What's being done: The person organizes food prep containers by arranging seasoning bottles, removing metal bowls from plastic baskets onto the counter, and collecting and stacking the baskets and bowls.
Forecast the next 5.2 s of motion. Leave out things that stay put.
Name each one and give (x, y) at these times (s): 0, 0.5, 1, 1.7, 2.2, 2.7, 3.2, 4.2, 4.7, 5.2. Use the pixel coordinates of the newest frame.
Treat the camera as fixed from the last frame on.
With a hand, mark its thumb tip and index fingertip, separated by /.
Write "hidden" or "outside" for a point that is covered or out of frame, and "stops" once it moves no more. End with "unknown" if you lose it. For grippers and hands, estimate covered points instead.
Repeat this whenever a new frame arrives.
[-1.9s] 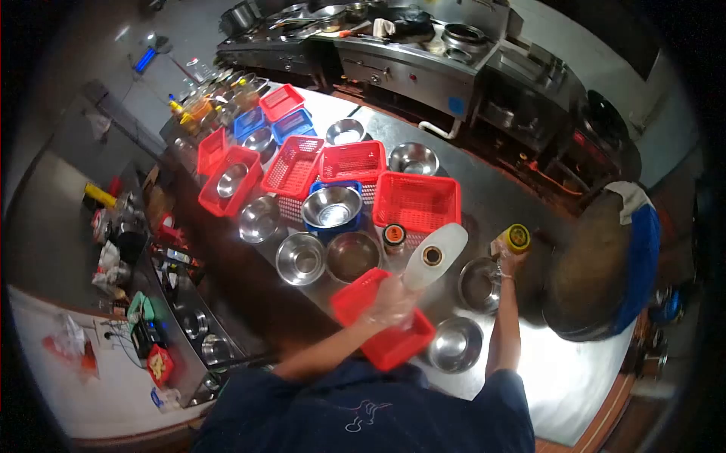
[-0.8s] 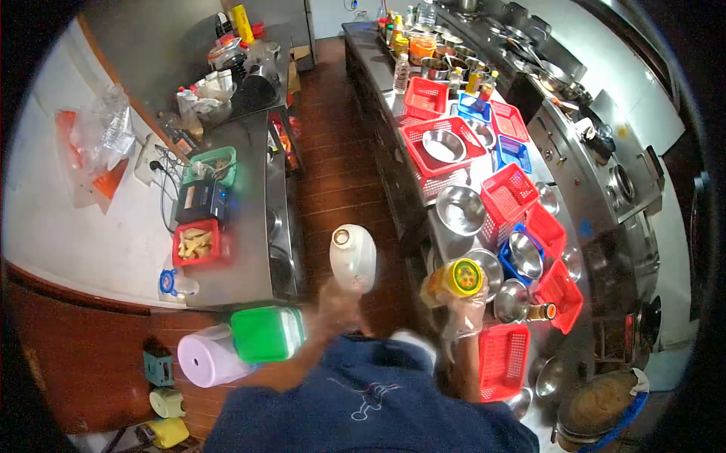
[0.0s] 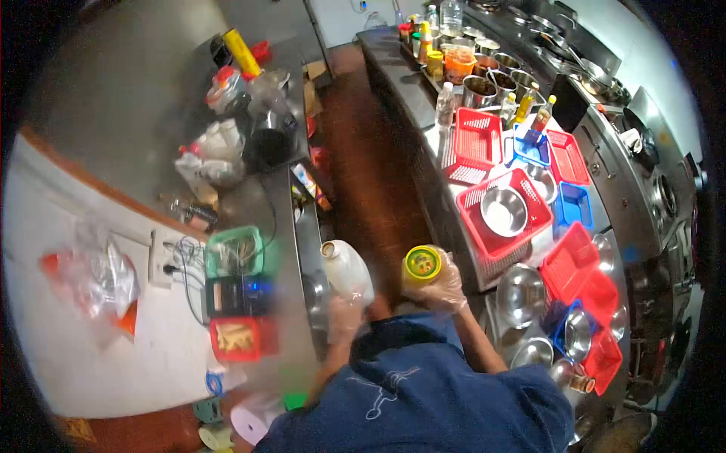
white plastic jug: (347, 273) (349, 184) (350, 96) (377, 48) (384, 34) stops
jar with yellow-green lid: (422, 267) (403, 171) (393, 88) (442, 55) (444, 66) stops
left hand: (360, 291)/(359, 291) (356, 201)/(353, 200) (352, 106)/(350, 107) (375, 54)/(375, 57) (381, 37)/(379, 39) (383, 30)/(382, 33) (382, 36)/(380, 35) (408, 93)/(422, 86) (451, 104)/(457, 95) (453, 104)/(460, 98)
right hand: (410, 286)/(423, 252) (392, 185)/(406, 165) (384, 93)/(398, 88) (433, 53)/(450, 55) (435, 67)/(452, 71) (438, 70)/(456, 70) (435, 73)/(451, 78) (381, 141)/(385, 149) (395, 167)/(400, 174) (459, 141)/(466, 148)

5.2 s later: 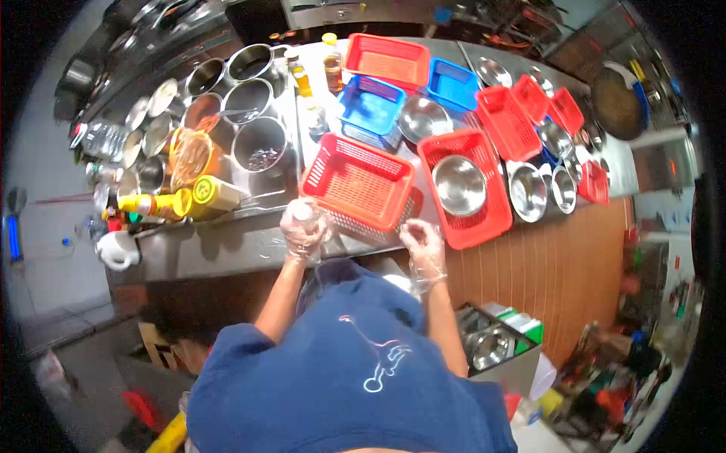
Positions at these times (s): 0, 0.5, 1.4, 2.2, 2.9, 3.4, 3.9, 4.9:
clear bottle with white cap: (303, 219) (310, 274) (252, 350) (199, 368) (129, 295) (128, 249) (127, 249) hidden
dark glass bottle with yellow cap: (316, 120) (315, 119) (247, 200) (154, 299) (118, 270) (120, 258) (114, 253) (119, 263)
left hand: (322, 219)/(312, 203) (327, 264)/(306, 255) (247, 352)/(232, 355) (187, 367)/(179, 367) (120, 295)/(114, 292) (121, 253)/(112, 249) (120, 249)/(109, 246) (205, 325)/(205, 318)
right hand: (403, 235)/(408, 224) (310, 130)/(313, 98) (231, 220)/(227, 179) (159, 306)/(143, 281) (128, 272)/(120, 246) (133, 262)/(129, 241) (131, 255)/(126, 235) (216, 304)/(227, 295)

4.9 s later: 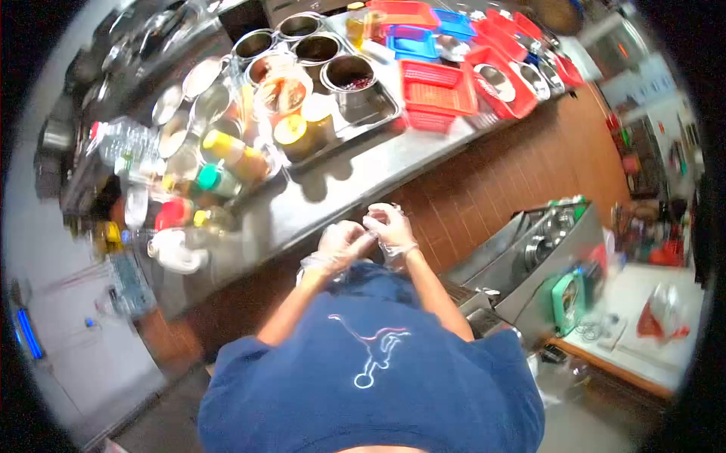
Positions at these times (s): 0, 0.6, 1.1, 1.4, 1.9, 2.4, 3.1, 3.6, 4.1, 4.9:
small jar with orange lid: hidden hidden hidden (594, 72) hidden hidden hidden (550, 39) (550, 39) (599, 106)
left hand: (372, 238)/(364, 237) (496, 254)/(485, 252) (551, 214)/(546, 214) (563, 210)/(558, 211) (594, 175)/(589, 175) (602, 139)/(598, 136) (561, 46)/(552, 39) (559, 41)/(550, 34) (557, 40)/(550, 34) (600, 103)/(598, 100)
right hand: (366, 220)/(371, 210) (486, 223)/(492, 225) (555, 191)/(564, 215) (566, 189)/(570, 210) (591, 154)/(592, 164) (590, 156)/(592, 173) (589, 108)/(588, 117) (589, 85)/(586, 86) (589, 77)/(588, 77) (599, 113)/(588, 104)

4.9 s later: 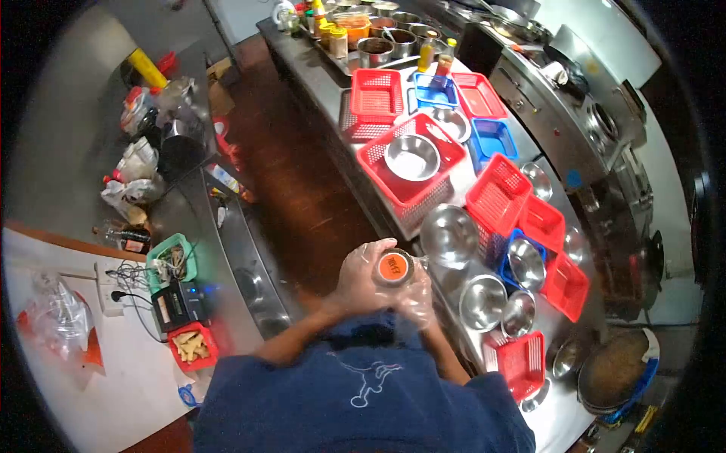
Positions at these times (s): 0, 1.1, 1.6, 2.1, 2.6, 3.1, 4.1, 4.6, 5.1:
small jar with orange lid: (392, 268) (282, 59) (287, 41) (298, 23) stops
yellow oil bottle: (427, 53) (427, 53) (423, 60) (381, 16) (340, 32) (345, 42) stops
amber sauce bottle with yellow cap: (445, 60) (445, 60) (445, 60) (445, 60) (445, 60) (445, 60) (445, 60) (448, 71) (340, 31)
left hand: (407, 285)/(394, 242) (294, 84)/(285, 73) (295, 57)/(293, 51) (300, 35)/(305, 27) (304, 34)/(306, 26) (302, 30)/(297, 24) (294, 40)/(287, 32) (290, 46)/(288, 40) (291, 47)/(289, 50)
right hand: (385, 290)/(398, 259) (417, 50)/(429, 45) (428, 41)/(438, 44) (380, 5)/(385, 5) (340, 21)/(345, 22) (343, 31)/(349, 33) (439, 47)/(458, 57) (460, 62)/(459, 65) (343, 19)/(350, 22)

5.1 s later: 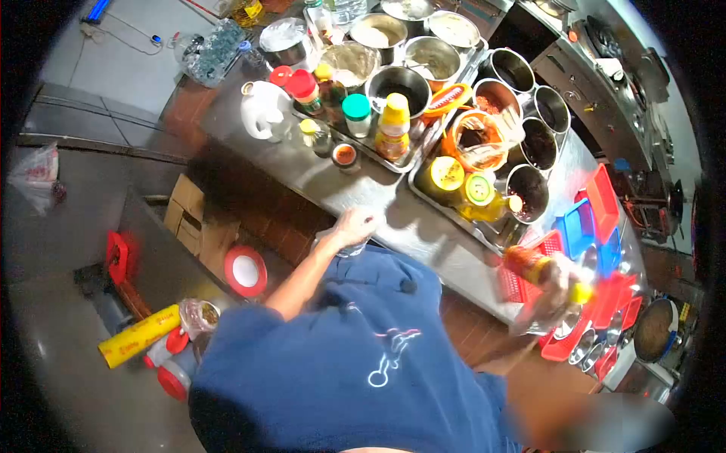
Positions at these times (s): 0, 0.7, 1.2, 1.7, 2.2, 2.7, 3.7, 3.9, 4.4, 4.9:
amber sauce bottle with yellow cap: (544, 273) (381, 183) (379, 176) (378, 177) (378, 177) (378, 177) hidden hidden hidden hidden
left hand: (377, 222)/(372, 223) (333, 208)/(327, 209) (332, 220)/(328, 220) (389, 270)/(398, 260) (447, 351)/(449, 343) (476, 381)/(476, 376) (537, 418)/(536, 414) (545, 418)/(545, 416) (580, 402)/(578, 399) (628, 340)/(623, 340)
right hand: (566, 277)/(568, 267) (371, 170)/(375, 168) (359, 172)/(392, 155) (392, 267)/(414, 243) (457, 362)/(465, 329) (486, 396)/(489, 380) (543, 420)/(541, 411) (551, 418)/(551, 410) (565, 420)/(566, 415) (599, 395)/(598, 394)

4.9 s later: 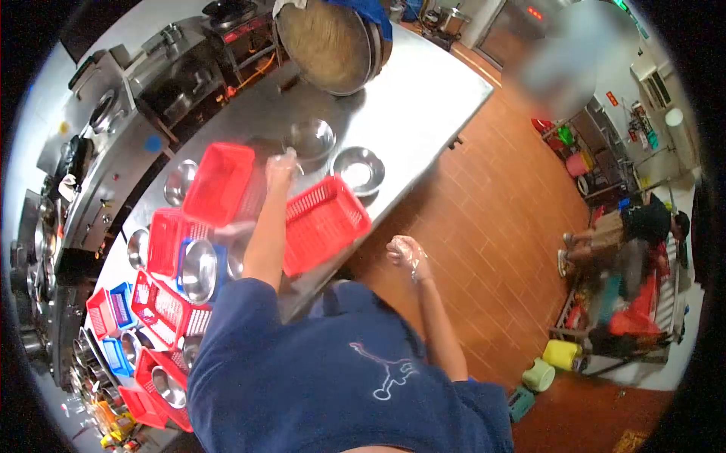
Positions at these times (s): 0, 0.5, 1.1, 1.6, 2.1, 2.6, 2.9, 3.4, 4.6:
small steel bowl: (309, 140) (330, 137) (357, 157) (298, 152) (256, 251) (258, 257) (256, 254) (258, 312) (210, 349)
small steel bowl: (357, 171) (360, 169) (358, 166) (303, 154) (262, 251) hidden hidden hidden hidden
steel bowl: (242, 256) (242, 256) (242, 256) (242, 256) (242, 256) (257, 261) (255, 257) (259, 313) (210, 353)
steel bowl: (251, 312) (251, 312) (251, 312) (251, 312) (251, 312) (251, 312) (251, 312) (251, 312) (222, 340)
wide steel bowl: (198, 271) (198, 271) (198, 271) (198, 271) (198, 271) (199, 272) (188, 314) (200, 367) (216, 345)
left hand: (291, 154)/(294, 165) (311, 152)/(313, 156) (336, 151)/(330, 161) (292, 248)/(282, 267) (230, 305)/(237, 311) (199, 293)/(207, 295) (199, 334)/(204, 333) (214, 383)/(219, 380) (176, 407)/(190, 412)
right hand: (397, 239)/(395, 240) (388, 172)/(384, 180) (374, 160)/(375, 158) (322, 138)/(324, 135) (256, 229)/(255, 222) (261, 241)/(262, 234) (264, 239)/(263, 235) (262, 294)/(264, 282) (220, 338)/(218, 330)

